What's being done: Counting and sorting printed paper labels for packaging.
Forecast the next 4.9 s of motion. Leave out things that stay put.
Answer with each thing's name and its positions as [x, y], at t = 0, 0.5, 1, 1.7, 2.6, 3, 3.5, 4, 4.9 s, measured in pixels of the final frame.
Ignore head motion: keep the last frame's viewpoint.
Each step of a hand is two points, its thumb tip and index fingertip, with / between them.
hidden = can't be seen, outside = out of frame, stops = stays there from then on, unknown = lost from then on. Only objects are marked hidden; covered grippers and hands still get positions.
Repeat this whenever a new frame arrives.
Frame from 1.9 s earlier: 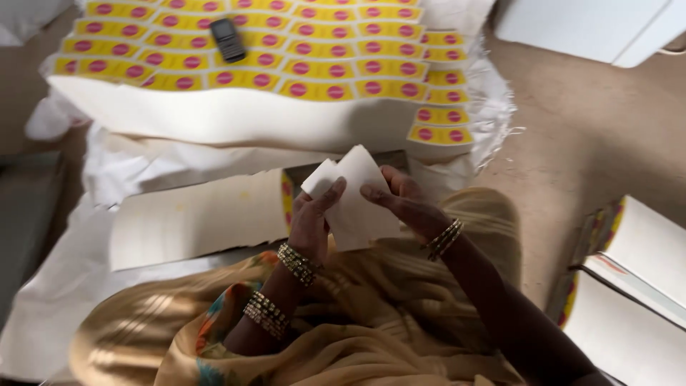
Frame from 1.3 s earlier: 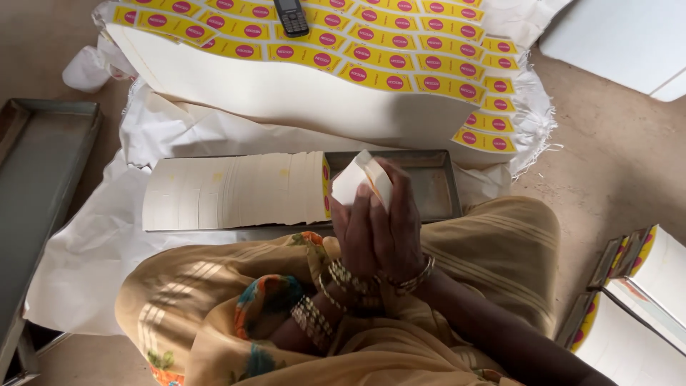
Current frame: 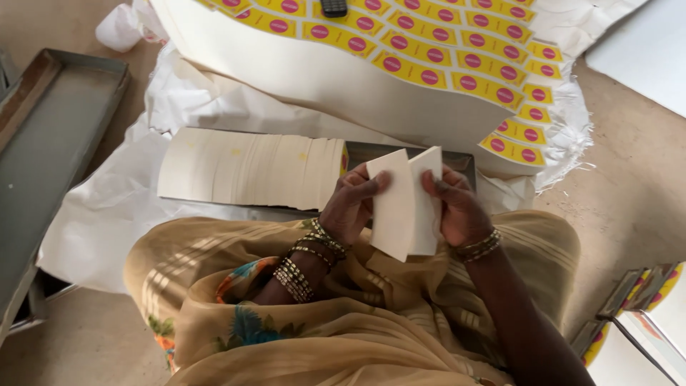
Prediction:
bundle of curved yellow-printed paper labels: [405, 202] [403, 196] [410, 195] [388, 176] [399, 167] [399, 171] [408, 176] [411, 178] [403, 169]
left hand: [385, 173]/[395, 167] [407, 197]/[396, 181] [394, 172]/[397, 164] [352, 145]/[350, 144] [401, 176]/[388, 149] [385, 184]/[379, 157] [379, 201]/[385, 164] [385, 185]/[386, 161] [416, 183]/[404, 158]
right hand: [429, 175]/[414, 165] [413, 198]/[428, 174] [432, 170]/[424, 157] [427, 149]/[424, 142] [401, 193]/[411, 163] [414, 190]/[416, 153] [418, 192]/[420, 146] [434, 195]/[431, 153] [408, 193]/[415, 157]

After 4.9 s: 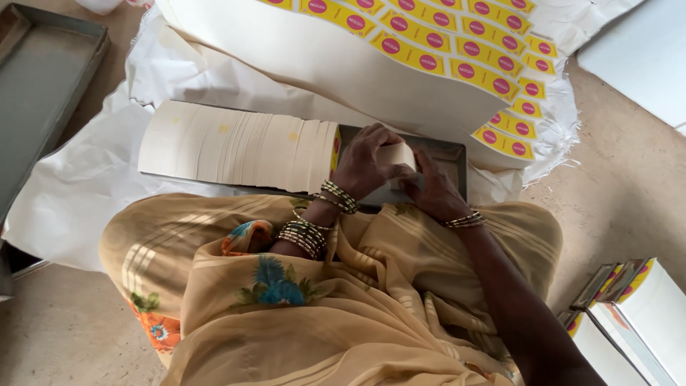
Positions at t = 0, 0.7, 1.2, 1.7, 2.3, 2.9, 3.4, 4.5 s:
bundle of curved yellow-printed paper labels: [396, 158] [352, 159] [345, 159] [338, 161] hidden hidden hidden hidden
bundle of curved yellow-printed paper labels: hidden hidden hidden hidden hidden [524, 57] [519, 56] [570, 40]
left hand: [408, 172]/[397, 146] [317, 94]/[310, 81] [333, 156]/[328, 124] [340, 150]/[329, 122] [373, 136]/[367, 115] [520, 63]/[501, 30] [521, 64]/[506, 31] [517, 69]/[505, 41]
right hand: [399, 183]/[408, 147] [331, 163]/[367, 153] [339, 180]/[357, 156] [340, 176]/[351, 163] [488, 150]/[487, 146] [519, 93]/[536, 61] [520, 89]/[519, 63] [594, 54]/[590, 41]

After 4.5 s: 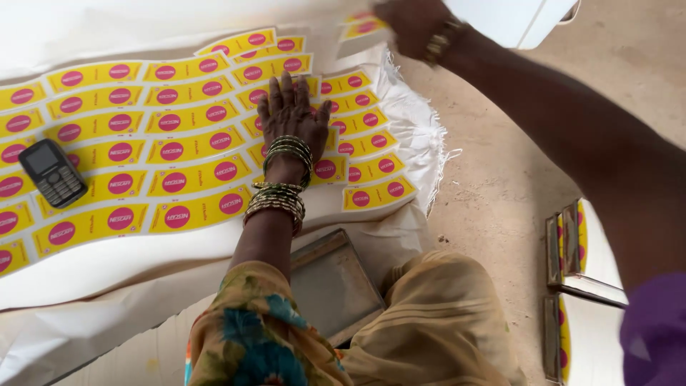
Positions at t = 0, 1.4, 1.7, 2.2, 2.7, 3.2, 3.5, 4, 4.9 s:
bundle of curved yellow-printed paper labels: [364, 30] outside outside outside outside outside outside [216, 359] [240, 322]
left hand: [328, 102]/[300, 77] outside outside outside outside outside outside [173, 311]/[180, 304] [235, 349]/[213, 310]
right hand: [396, 31]/[383, 20] outside outside/[245, 346] outside outside/[228, 375] outside outside/[176, 385] outside [262, 342]/[249, 292]

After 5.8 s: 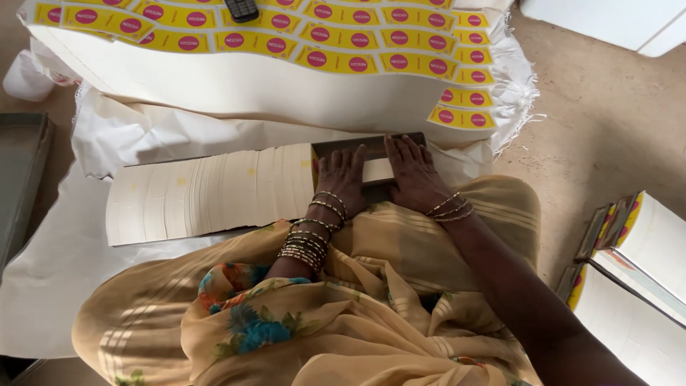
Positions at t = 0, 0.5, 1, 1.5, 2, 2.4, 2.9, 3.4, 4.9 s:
bundle of curved yellow-printed paper labels: [377, 170] [386, 153] [371, 161] [367, 160] [328, 178] [328, 181] [328, 181] hidden hidden
bundle of curved yellow-printed paper labels: hidden hidden hidden hidden hidden hidden hidden [465, 121] [450, 114]
left hand: [367, 199]/[360, 146] [371, 185]/[365, 152] [351, 175]/[356, 144] [314, 130]/[297, 87] [315, 154]/[299, 127] [331, 165]/[307, 137] [330, 166]/[309, 138] [319, 220]/[306, 162] [456, 44]/[437, 16]
right hand: [388, 190]/[389, 134] [393, 174]/[390, 124] [380, 182]/[375, 135] [369, 184]/[382, 159] [337, 182]/[356, 168] [341, 193]/[340, 183] [331, 178]/[336, 148] [327, 178]/[328, 141] [468, 131]/[456, 114]

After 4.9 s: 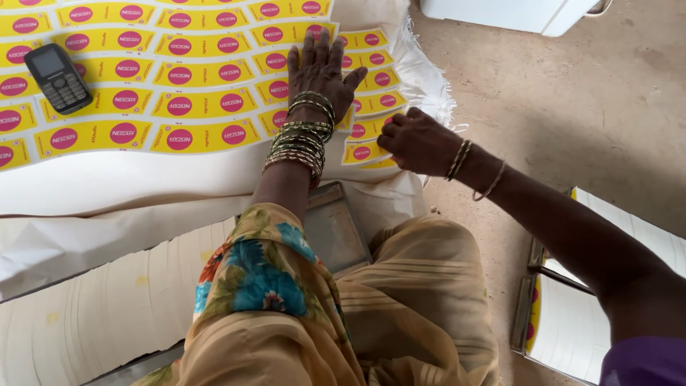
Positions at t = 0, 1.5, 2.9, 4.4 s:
bundle of curved yellow-printed paper labels: [373, 150] [361, 137] [279, 380] [300, 245]
left hand: [363, 69]/[338, 36] [361, 75]/[339, 34] outside/[260, 331] [300, 266]/[280, 237]
right hand: [398, 164]/[382, 146] [372, 138]/[358, 126] outside/[284, 320] [314, 255]/[322, 222]

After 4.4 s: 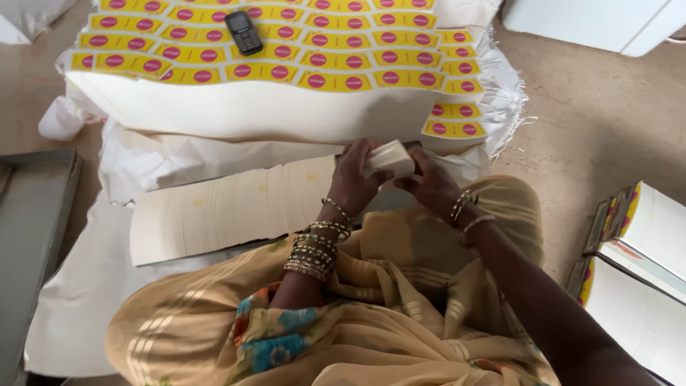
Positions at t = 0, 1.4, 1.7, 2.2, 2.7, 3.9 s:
bundle of curved yellow-printed paper labels: [390, 160] [394, 162] [387, 168] [376, 172] [348, 187] hidden
left hand: [389, 175]/[377, 151] [384, 192]/[376, 168] [364, 177]/[372, 156] [346, 157]/[344, 122] [349, 173]/[335, 152] [410, 114]/[400, 94]
right hand: [392, 181]/[399, 159] [405, 176]/[402, 126] [408, 183]/[401, 145] [383, 186]/[389, 165] [361, 192]/[375, 179] [467, 105]/[473, 81]

